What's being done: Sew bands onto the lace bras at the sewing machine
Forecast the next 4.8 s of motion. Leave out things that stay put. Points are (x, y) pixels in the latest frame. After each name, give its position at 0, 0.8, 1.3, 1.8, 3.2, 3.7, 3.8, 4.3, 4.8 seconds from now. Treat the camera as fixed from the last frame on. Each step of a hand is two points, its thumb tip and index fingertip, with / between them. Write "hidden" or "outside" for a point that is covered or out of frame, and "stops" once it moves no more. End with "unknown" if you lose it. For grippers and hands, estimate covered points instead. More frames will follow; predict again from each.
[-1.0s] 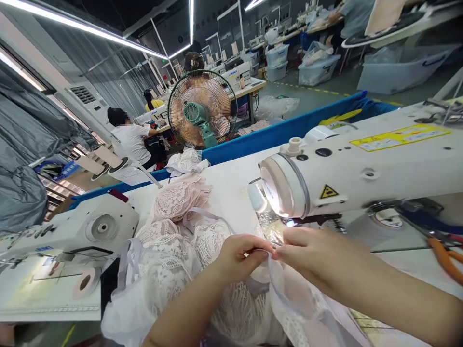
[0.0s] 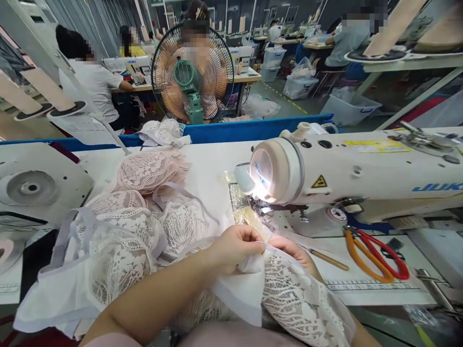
white lace bra with lavender trim: (275, 289) (266, 267) (267, 267) (267, 269) (267, 269) (267, 270) (265, 263) (266, 268) (267, 268)
left hand: (267, 250)/(259, 246) (265, 241)/(258, 238) (264, 240)/(257, 237) (265, 242)/(258, 238) (264, 241)/(258, 237) (266, 241)/(258, 238) (266, 241)/(258, 238) (265, 241)/(258, 237) (263, 234)/(256, 239)
right hand: (273, 256)/(267, 254) (269, 245)/(261, 246) (267, 233)/(276, 245) (265, 235)/(277, 246) (263, 236)/(276, 244) (261, 242)/(273, 248) unknown

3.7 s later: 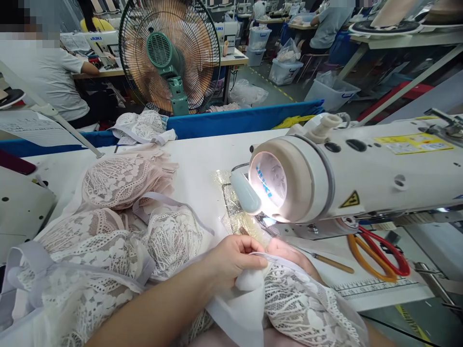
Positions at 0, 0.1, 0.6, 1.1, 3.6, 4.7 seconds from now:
white lace bra with lavender trim: (275, 297) (275, 297) (275, 298) (276, 297) (282, 313) (284, 315)
left hand: (274, 268)/(263, 258) (274, 268)/(263, 258) (272, 265)/(261, 256) (269, 255)/(259, 259) (267, 257)/(257, 259) (269, 259)/(258, 262)

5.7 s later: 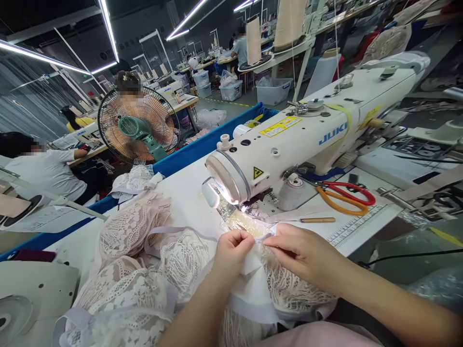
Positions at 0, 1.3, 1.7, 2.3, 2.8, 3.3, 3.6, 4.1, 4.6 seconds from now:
white lace bra with lavender trim: (271, 284) (274, 297) (284, 285) (283, 284) (283, 283) (255, 276) (255, 274) (258, 271) (260, 276)
left hand: (256, 238)/(252, 247) (262, 255)/(267, 258) (281, 277)/(281, 296) (277, 271)/(280, 289) (274, 272)/(277, 292) (235, 249)/(245, 247) (242, 236)/(237, 240) (244, 245)/(242, 246) (243, 249)/(243, 251)
right hand: (275, 246)/(273, 258) (277, 250)/(280, 264) (289, 275)/(304, 297) (286, 273)/(299, 289) (288, 266)/(279, 263) (250, 233)/(245, 231) (250, 235)/(244, 230) (251, 235)/(256, 225) (254, 238)/(255, 243)

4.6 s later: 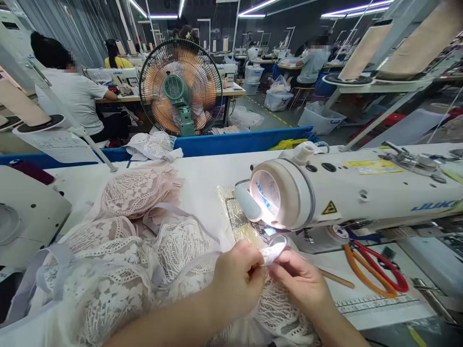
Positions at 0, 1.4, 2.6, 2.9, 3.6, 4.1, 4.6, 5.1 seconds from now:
white lace bra with lavender trim: (266, 307) (265, 307) (266, 311) (280, 319) (286, 339) (291, 337) outside outside
left hand: (256, 269)/(258, 273) (253, 267)/(253, 270) (258, 268)/(257, 274) (264, 274)/(265, 283) (275, 282)/(272, 293) (276, 284)/(277, 286) outside/(318, 314) (228, 285)/(249, 259)
right hand: (269, 263)/(267, 267) (269, 270)/(267, 269) (273, 267)/(281, 284) (297, 273)/(292, 273) (385, 269)/(367, 285) outside (332, 333)/outside outside

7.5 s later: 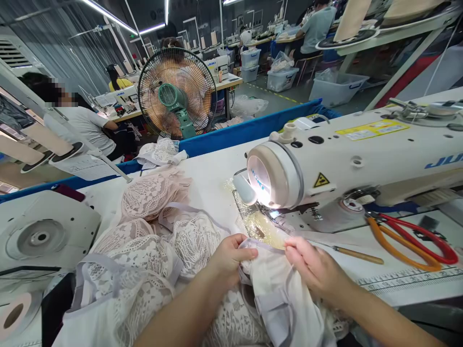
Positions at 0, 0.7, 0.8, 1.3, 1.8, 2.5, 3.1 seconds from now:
left hand: (262, 253)/(249, 248) (262, 253)/(253, 247) (262, 253)/(253, 247) (262, 252)/(251, 248) (262, 253)/(251, 249) (261, 249)/(255, 249) (263, 254)/(259, 253)
right hand: (292, 248)/(286, 251) (274, 252)/(260, 252) (273, 252)/(260, 252) (274, 251)/(265, 258) (274, 250)/(273, 262) (275, 242)/(279, 255) (265, 247)/(263, 256)

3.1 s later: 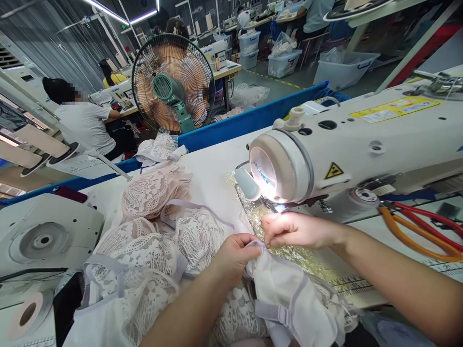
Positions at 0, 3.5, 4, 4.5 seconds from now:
white lace bra with lavender trim: (288, 297) hidden (298, 314) (292, 313)

